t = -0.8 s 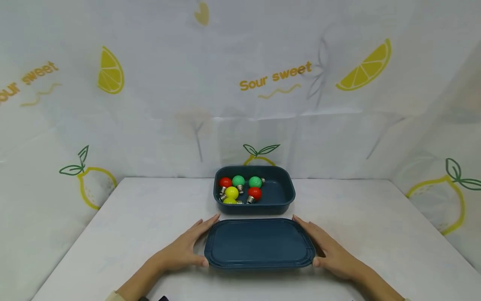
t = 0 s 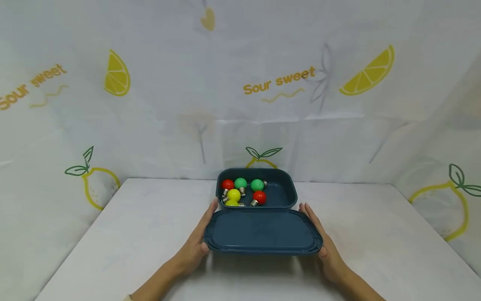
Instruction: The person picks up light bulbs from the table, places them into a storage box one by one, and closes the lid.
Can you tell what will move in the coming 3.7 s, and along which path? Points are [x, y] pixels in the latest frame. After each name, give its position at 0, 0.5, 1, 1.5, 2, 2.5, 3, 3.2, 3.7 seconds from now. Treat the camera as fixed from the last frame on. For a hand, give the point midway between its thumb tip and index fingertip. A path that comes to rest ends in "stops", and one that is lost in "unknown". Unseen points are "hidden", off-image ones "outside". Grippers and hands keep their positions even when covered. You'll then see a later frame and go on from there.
dark blue plastic lid: [262, 231] [263, 199] [263, 171] [261, 166] [259, 172] [258, 183] [256, 190] [256, 192] hidden
left hand: [216, 221] [205, 184] [205, 160] [228, 170] [234, 168] [236, 177] [237, 184] [236, 184] unknown
right hand: [322, 225] [327, 195] [318, 175] [307, 169] [301, 172] [294, 178] [291, 185] [291, 186] unknown

